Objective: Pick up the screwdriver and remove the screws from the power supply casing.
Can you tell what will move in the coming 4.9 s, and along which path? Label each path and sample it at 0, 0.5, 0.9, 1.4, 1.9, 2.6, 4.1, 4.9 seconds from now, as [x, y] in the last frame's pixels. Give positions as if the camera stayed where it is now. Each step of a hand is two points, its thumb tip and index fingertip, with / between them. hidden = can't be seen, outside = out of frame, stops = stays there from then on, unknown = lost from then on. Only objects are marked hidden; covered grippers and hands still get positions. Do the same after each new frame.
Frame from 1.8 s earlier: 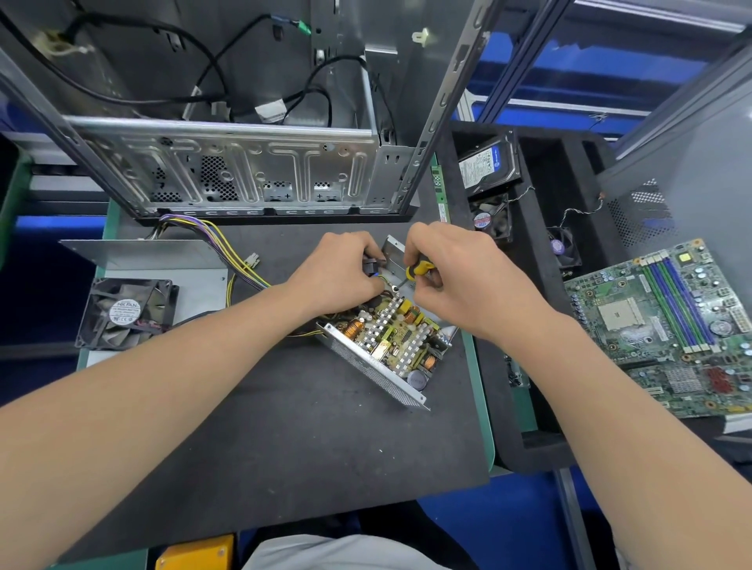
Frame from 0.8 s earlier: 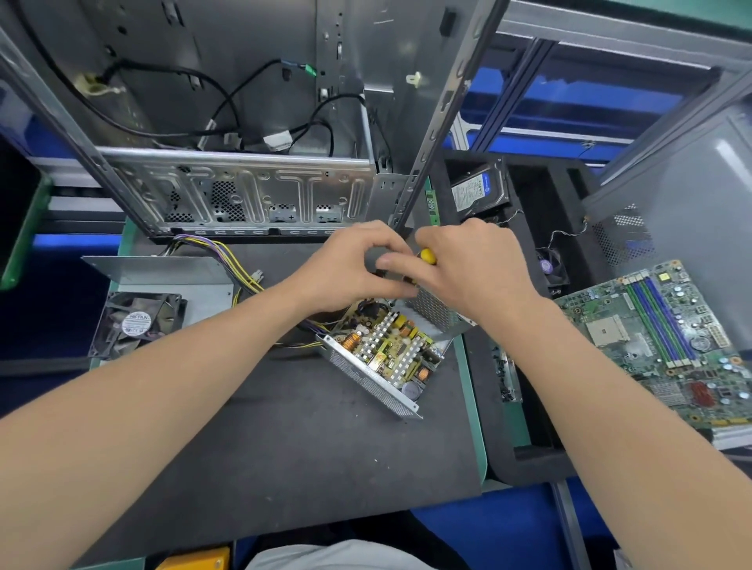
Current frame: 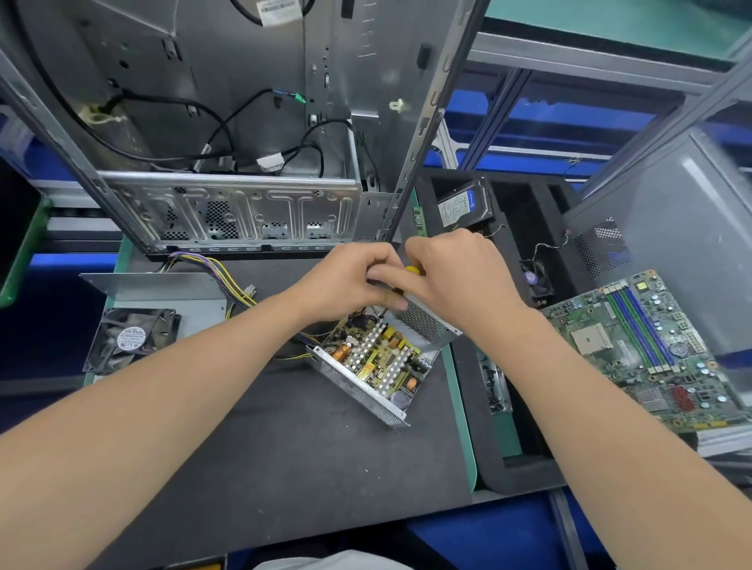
yellow and black screwdriver: [412, 270] [407, 272] [399, 270] [403, 269] [408, 273] [416, 267] hidden [430, 260]
left hand: [405, 306]/[401, 281] [398, 294]/[403, 286] [401, 299]/[398, 281] [394, 299]/[403, 279] [395, 300]/[397, 287] [374, 311]/[363, 289] [393, 279]/[382, 288] [383, 275]/[385, 282]
right hand: [374, 271]/[427, 272] [387, 281]/[394, 269] [398, 279]/[388, 270] [391, 282]/[389, 271] [389, 275]/[394, 270] [425, 232]/[429, 226] [430, 314]/[448, 318] [394, 269]/[396, 270]

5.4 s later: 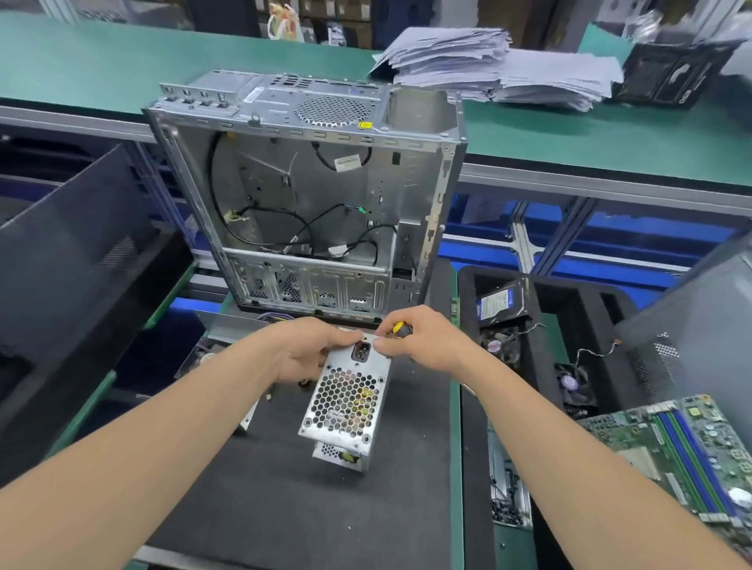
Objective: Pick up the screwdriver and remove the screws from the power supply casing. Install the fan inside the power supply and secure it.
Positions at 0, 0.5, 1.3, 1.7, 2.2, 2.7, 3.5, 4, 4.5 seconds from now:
yellow and black screwdriver: [399, 329] [413, 336] [405, 415] [401, 425] stops
left hand: [363, 340]/[368, 350] [366, 350]/[379, 357] [361, 346]/[367, 353] [360, 299]/[367, 301] [522, 394]/[529, 401] [497, 458]/[506, 461] [490, 429]/[489, 428] [490, 430]/[487, 428] [492, 416]/[504, 418]
right hand: [371, 340]/[377, 343] [383, 341]/[386, 349] [399, 382]/[406, 374] [395, 386]/[415, 385] [511, 432]/[514, 430] [538, 484]/[524, 478] [497, 494]/[493, 488] [491, 488]/[493, 492] [510, 436]/[508, 440]

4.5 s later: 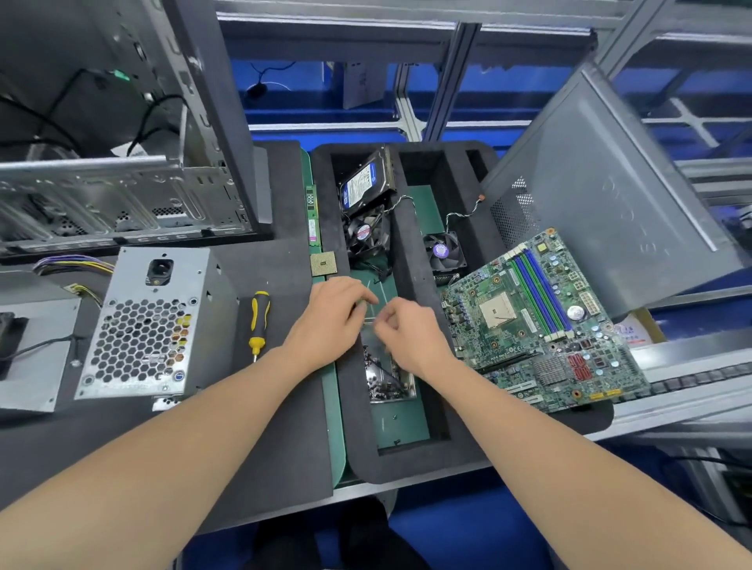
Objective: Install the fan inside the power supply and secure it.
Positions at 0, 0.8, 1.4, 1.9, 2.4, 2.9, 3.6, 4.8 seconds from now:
yellow and black screwdriver: [257, 336] [257, 336] [253, 338] [265, 174] [170, 148] [179, 153] [173, 152] [159, 158]
small screw: hidden [268, 227] hidden hidden [177, 231] [164, 228] [172, 237] [174, 243]
left hand: [360, 304]/[373, 303] [263, 225]/[271, 231] [169, 229]/[176, 238] [168, 238]/[176, 241] [168, 228]/[191, 236] [159, 226]/[191, 240] [166, 235]/[193, 245] [151, 269]/[177, 243]
right hand: [381, 319]/[382, 323] [275, 231]/[269, 232] [248, 330]/[272, 341] [252, 180]/[262, 162] [150, 144]/[179, 110] [167, 150]/[188, 123] [151, 153]/[173, 125] [133, 164]/[154, 138]

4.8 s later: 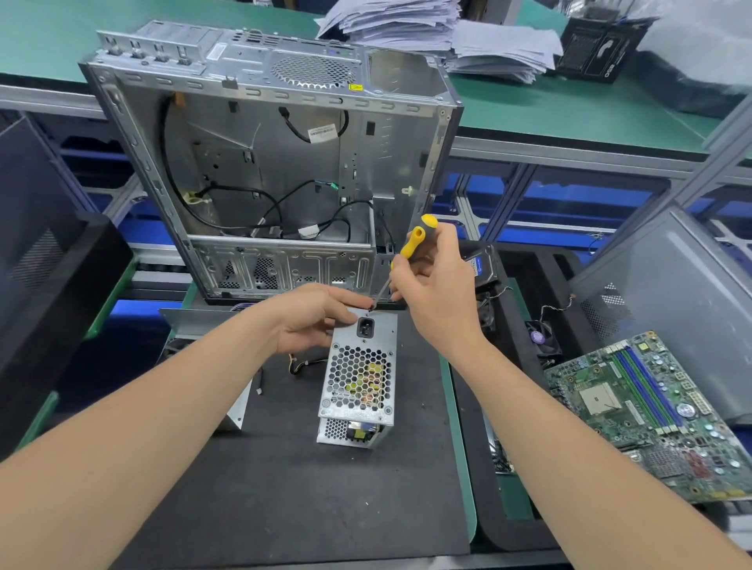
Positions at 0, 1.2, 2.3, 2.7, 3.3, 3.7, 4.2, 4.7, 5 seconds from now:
yellow and black screwdriver: [404, 254] [375, 263] [378, 270] [379, 270] [371, 272] [380, 272] stops
right hand: [397, 258]/[411, 243] [376, 254]/[364, 244] [370, 262]/[370, 254] [338, 248]/[405, 256] [378, 267]/[359, 256] [357, 256]/[393, 253] [359, 255]/[367, 245] [352, 245]/[406, 260] [346, 243]/[369, 243]

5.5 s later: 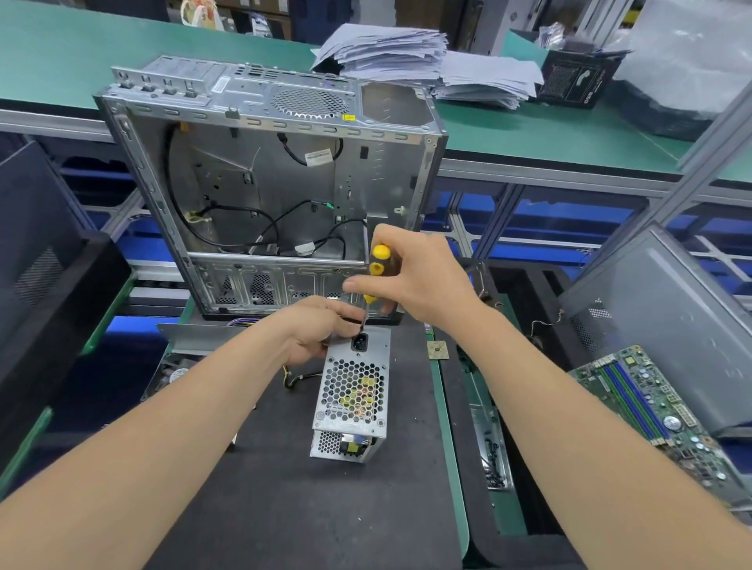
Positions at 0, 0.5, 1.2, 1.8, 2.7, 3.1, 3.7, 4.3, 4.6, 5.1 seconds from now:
yellow and black screwdriver: [372, 287] [372, 284] [375, 287] [370, 288] [369, 295] [370, 282] [347, 298] [365, 283] [360, 297] [378, 281]
right hand: [346, 281]/[389, 271] [354, 289]/[354, 269] [353, 261]/[394, 274] [366, 286]/[371, 273] [374, 295]/[361, 292] [349, 270]/[369, 258] [353, 311]/[336, 300] [340, 281]/[374, 262] [355, 302]/[347, 289] [362, 279]/[373, 268]

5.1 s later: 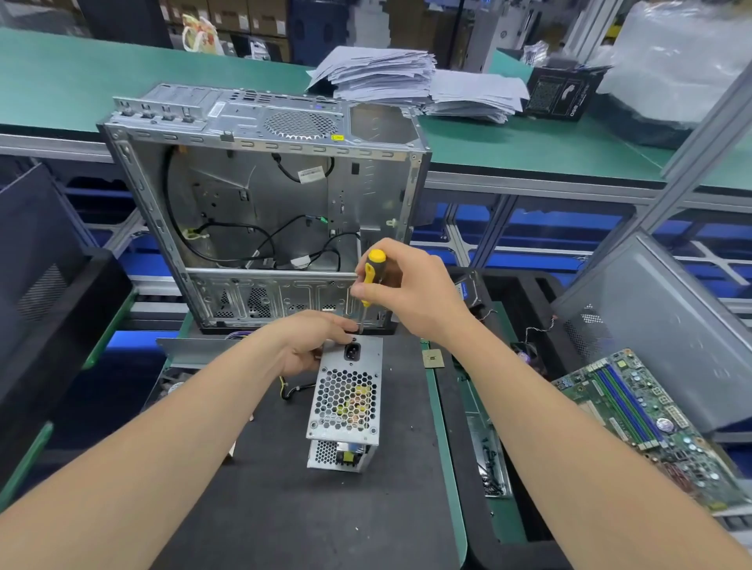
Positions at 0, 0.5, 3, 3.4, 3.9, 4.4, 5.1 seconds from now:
yellow and black screwdriver: [368, 290] [466, 323] [408, 389] stops
left hand: [348, 343]/[359, 331] [420, 324]/[435, 323] [469, 445]/[477, 428] [458, 391]/[470, 394] [464, 389]/[466, 389] stops
right hand: [353, 289]/[363, 277] [449, 303]/[458, 306] [439, 377]/[427, 371] [499, 445]/[486, 448] [486, 471]/[480, 476] [492, 474]/[479, 471] [493, 468]/[483, 462]

